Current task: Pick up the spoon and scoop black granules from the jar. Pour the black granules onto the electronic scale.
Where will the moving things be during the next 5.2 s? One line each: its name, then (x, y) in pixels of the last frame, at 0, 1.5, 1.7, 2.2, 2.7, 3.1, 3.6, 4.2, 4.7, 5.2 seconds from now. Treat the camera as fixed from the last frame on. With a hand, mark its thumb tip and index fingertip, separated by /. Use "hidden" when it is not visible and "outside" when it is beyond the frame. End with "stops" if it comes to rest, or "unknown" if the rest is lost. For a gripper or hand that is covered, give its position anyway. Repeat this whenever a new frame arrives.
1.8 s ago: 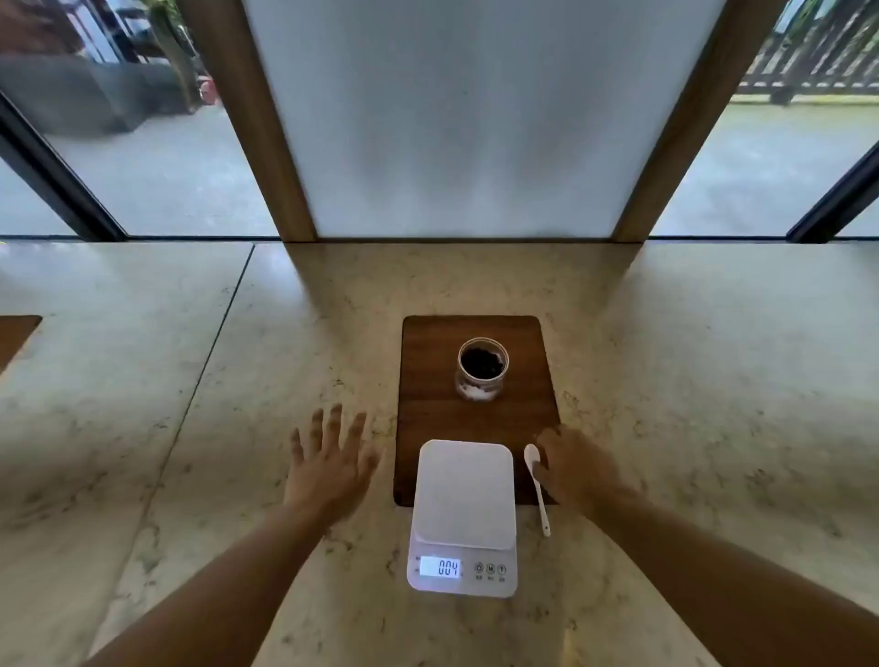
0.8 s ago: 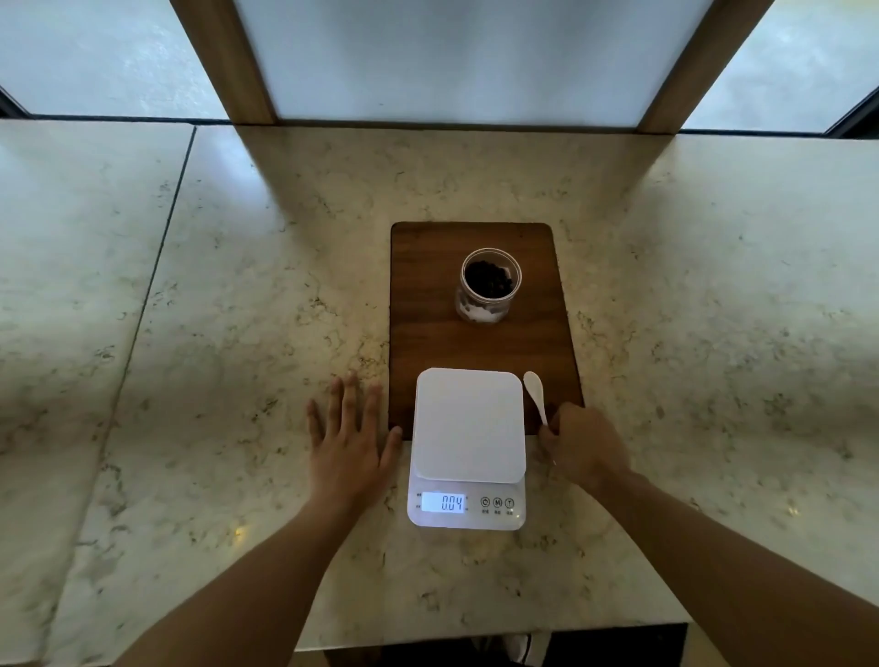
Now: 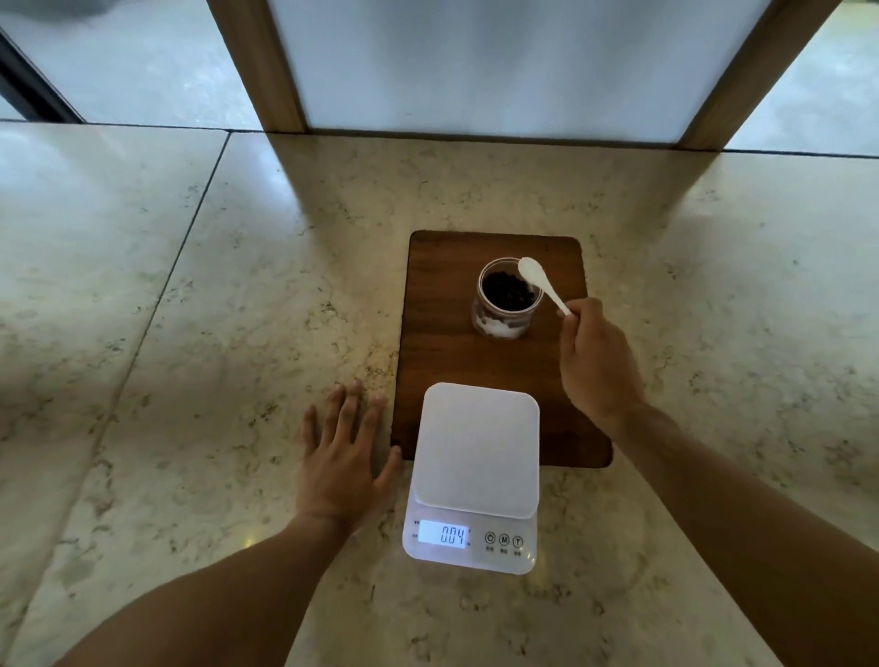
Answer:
white plastic spoon: (547, 286) (513, 279) (510, 276) (508, 275) (512, 282) (510, 349) (496, 423) (494, 419) (497, 396) (495, 336)
left hand: (396, 441)/(376, 390) (387, 430)/(365, 383) stops
right hand: (569, 310)/(566, 310) (539, 272)/(537, 295) (544, 274)/(539, 295) (548, 278)/(536, 296) (556, 283)/(545, 305) (555, 348)/(547, 373) (541, 420)/(534, 437) (538, 422)/(530, 430) (547, 406)/(537, 404) (542, 346)/(532, 354)

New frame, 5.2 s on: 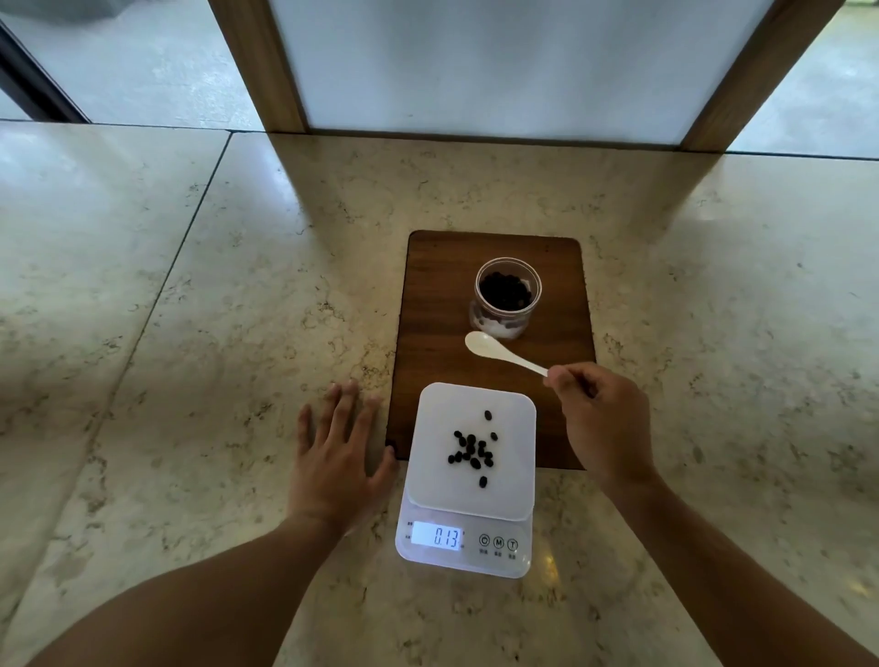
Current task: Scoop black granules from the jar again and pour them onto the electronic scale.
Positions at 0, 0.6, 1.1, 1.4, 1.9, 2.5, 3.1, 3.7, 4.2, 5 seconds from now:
white plastic spoon: (505, 355) (525, 281) (519, 293) (521, 297) (522, 300) (524, 297) (529, 297) (509, 418) (506, 435) (508, 421)
right hand: (555, 367)/(544, 375) (555, 279)/(558, 289) (545, 285)/(543, 297) (547, 287)/(544, 312) (546, 295)/(541, 310) (554, 301)/(549, 311) (571, 300)/(560, 318) (556, 414)/(550, 436) (553, 438)/(549, 451) (564, 434)/(554, 440)

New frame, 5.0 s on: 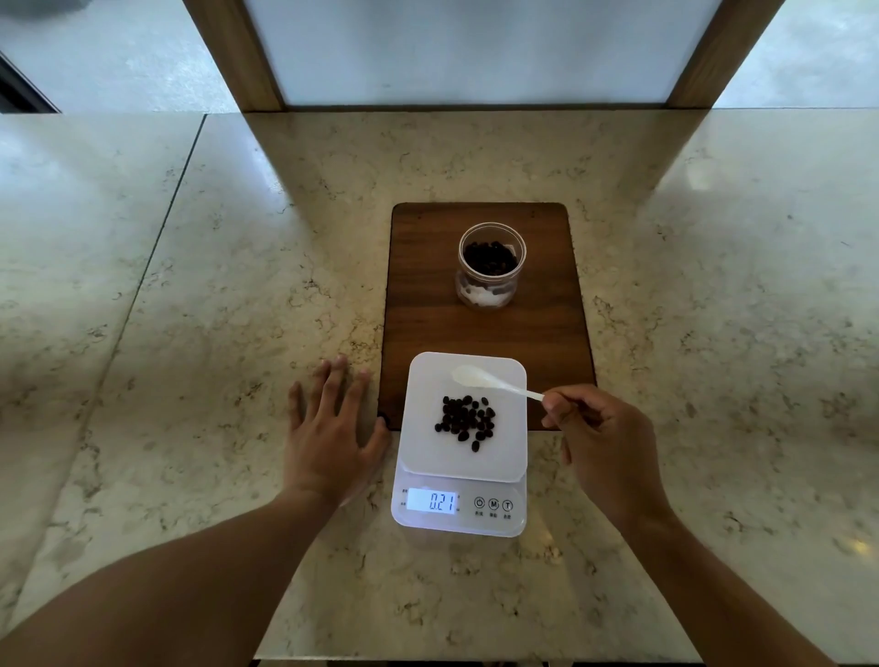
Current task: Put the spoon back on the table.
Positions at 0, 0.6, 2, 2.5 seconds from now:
white plastic spoon: (496, 384) (559, 394) (565, 398) (566, 405)
right hand: (553, 393)/(543, 399) (574, 438)/(564, 443) (566, 434)/(569, 437) (556, 398)/(578, 382)

